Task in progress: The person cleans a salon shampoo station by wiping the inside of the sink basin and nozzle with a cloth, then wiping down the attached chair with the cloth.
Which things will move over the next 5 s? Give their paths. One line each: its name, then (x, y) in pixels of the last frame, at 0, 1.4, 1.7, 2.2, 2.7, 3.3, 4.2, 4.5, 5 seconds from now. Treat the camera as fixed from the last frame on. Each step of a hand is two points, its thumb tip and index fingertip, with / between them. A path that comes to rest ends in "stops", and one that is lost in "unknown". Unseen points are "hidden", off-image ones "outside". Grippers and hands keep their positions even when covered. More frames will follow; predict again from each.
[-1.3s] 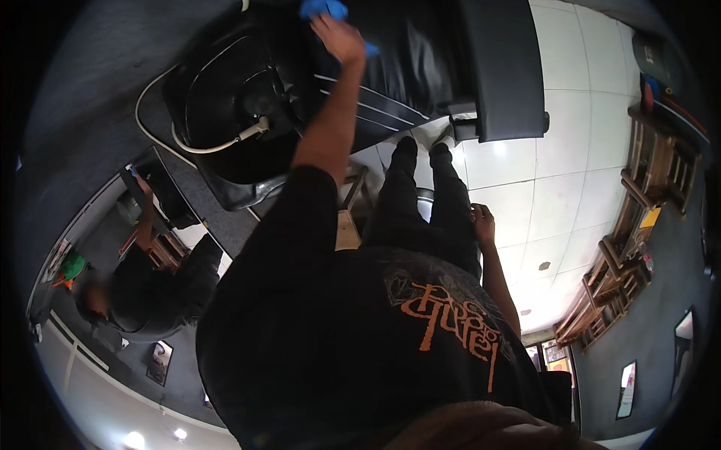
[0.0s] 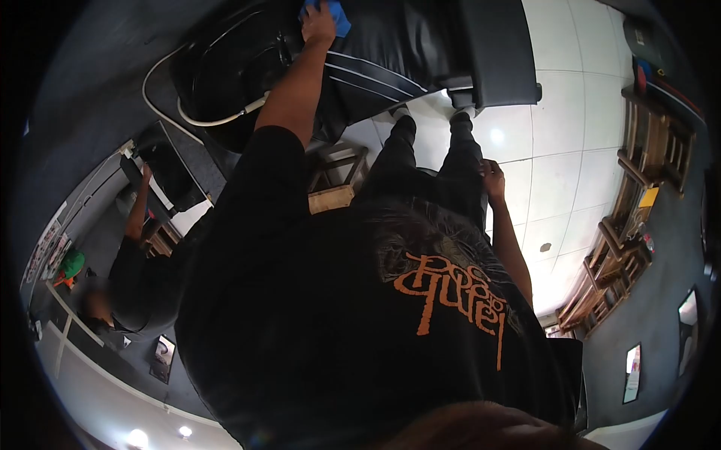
blue cleaning cloth: (333, 18) (420, 83) (391, 82) outside (376, 70) outside outside (334, 47) (320, 8)
left hand: (325, 16)/(319, 6) (362, 103)/(358, 93) (337, 94)/(333, 92) (343, 85)/(334, 90) stops
right hand: (485, 161)/(482, 161) (430, 73)/(433, 76) (394, 74)/(402, 73) outside (385, 82)/(388, 79) (318, 21)/(319, 10) (292, 5)/outside (346, 70)/(338, 57) outside

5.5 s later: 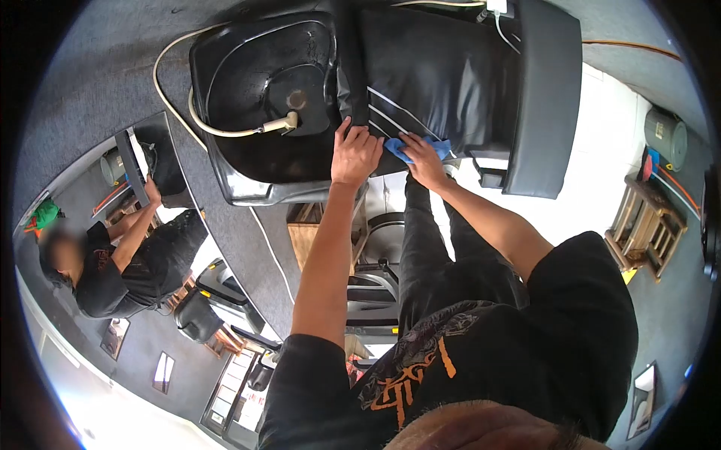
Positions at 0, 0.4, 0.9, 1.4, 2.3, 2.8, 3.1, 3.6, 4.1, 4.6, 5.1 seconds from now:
blue cleaning cloth: (415, 148) (406, 51) (402, 160) (432, 71) (415, 31) (450, 58) (434, 134) (451, 101) (450, 226) (502, 194) (502, 185)
black padded board: (549, 97) (549, 97) (549, 97) (549, 97) (549, 97) (549, 97) (549, 97) (549, 97) (549, 97) (558, 120) (561, 108)
left hand: (382, 139)/(372, 145) (382, 139)/(372, 145) (383, 139)/(373, 145) (383, 139)/(373, 146) (383, 137)/(373, 144) (381, 138)/(372, 144) (382, 138)/(372, 143) (382, 138)/(373, 144) (382, 141)/(373, 144) (400, 158)/(389, 155) (420, 274)/(417, 275)
right hand: (406, 156)/(403, 142) (398, 12)/(409, 7) (406, 163)/(406, 151) (409, 47)/(421, 41) (379, 33)/(368, 20) (422, 46)/(424, 32) (422, 145)/(402, 132) (431, 97)/(444, 86) (451, 200)/(451, 205) (530, 180)/(512, 188) (539, 168)/(514, 172)

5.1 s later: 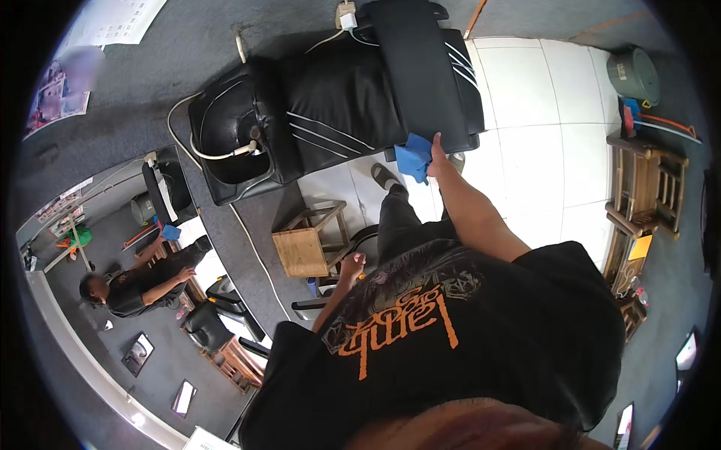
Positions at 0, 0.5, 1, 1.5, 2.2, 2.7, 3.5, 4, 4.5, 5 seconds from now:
blue cleaning cloth: (413, 157) (482, 147) outside outside (431, 28) (453, 40) (477, 57) (480, 67) (471, 85) (430, 138)
black padded board: (419, 70) (445, 54) outside outside (397, 12) (401, 6) (401, 6) (401, 6) hidden hidden
left hand: (363, 254)/(364, 257) (383, 204)/(386, 203) (375, 183)/(378, 185) (449, 198)/(451, 199) (488, 196)/(489, 198) (475, 183)/(475, 188) (481, 187)/(481, 190) (481, 188)/(482, 191) (345, 190)/(343, 190) (278, 131)/(256, 130)
right hand: (438, 130)/(428, 146) (506, 124)/(483, 126) outside outside (420, 5)/(425, 5) (444, 22)/(449, 26) (466, 40)/(470, 43) (464, 49)/(468, 52) (464, 92)/(468, 77) (423, 143)/(425, 130)

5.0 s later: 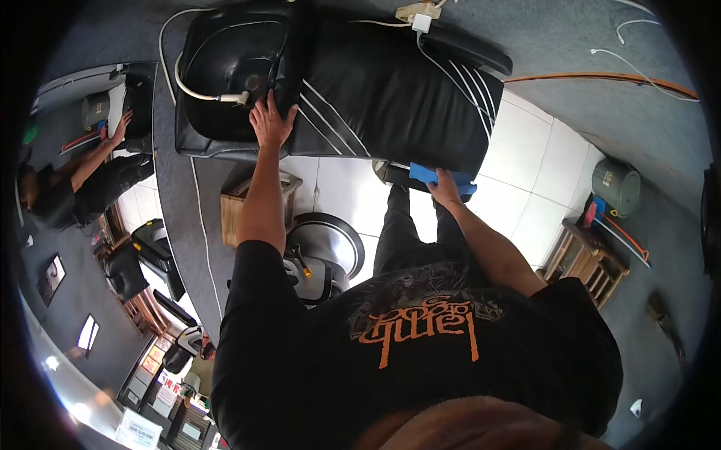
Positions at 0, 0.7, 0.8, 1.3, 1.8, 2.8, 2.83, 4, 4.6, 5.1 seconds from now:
blue cleaning cloth: (437, 179) (376, 89) (369, 52) (391, 46) (392, 51) (371, 89) (365, 79) (354, 99) (388, 127) (321, 145)
left hand: (292, 103)/(267, 89) (290, 102)/(270, 92) (290, 101)/(270, 90) (291, 101)/(270, 90) (291, 101)/(270, 91) (293, 104)/(283, 82) stops
right hand: (429, 181)/(436, 169) (373, 50)/(386, 55) (362, 23)/(370, 18) (378, 32)/(382, 30) (379, 35)/(383, 30) (373, 74)/(379, 70) (362, 66)/(370, 62) (351, 101)/(360, 92) (395, 120)/(406, 116) (315, 158)/(309, 147)

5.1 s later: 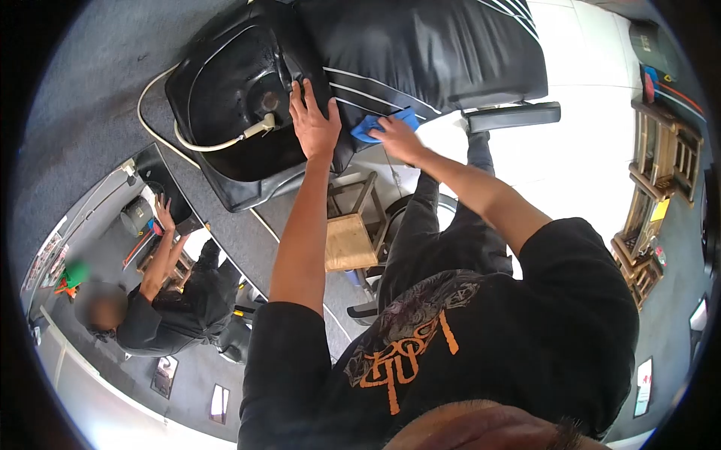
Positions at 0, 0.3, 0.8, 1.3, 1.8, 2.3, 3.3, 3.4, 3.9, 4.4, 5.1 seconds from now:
blue cleaning cloth: (383, 125) (429, 66) (374, 138) (357, 81) (373, 139) (380, 129) (428, 87) (442, 74) (362, 131) (390, 134) (386, 27)
right hand: (384, 142)/(371, 134) (424, 79)/(426, 66) (385, 146)/(381, 133) (336, 87)/(328, 72) (374, 129)/(374, 121) (393, 140)/(377, 129) (436, 95)/(435, 81) (440, 91)/(449, 78) (379, 144)/(368, 138) (379, 142)/(373, 127) (372, 24)/(381, 6)

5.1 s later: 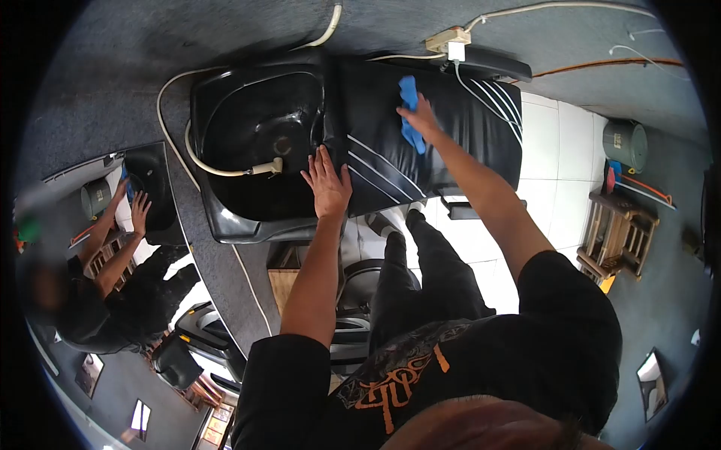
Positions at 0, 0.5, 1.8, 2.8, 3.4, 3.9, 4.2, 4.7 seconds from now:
blue cleaning cloth: (410, 115) (377, 123) (407, 167) (462, 98) (460, 82) (399, 120) (493, 158) (439, 126)
right hand: (400, 108)/(412, 93) (367, 160)/(351, 146) (413, 159)/(414, 153) (439, 92)/(448, 90) (452, 94)/(456, 80) (407, 157)/(392, 139) (480, 153)/(488, 147) (437, 150)/(430, 130)

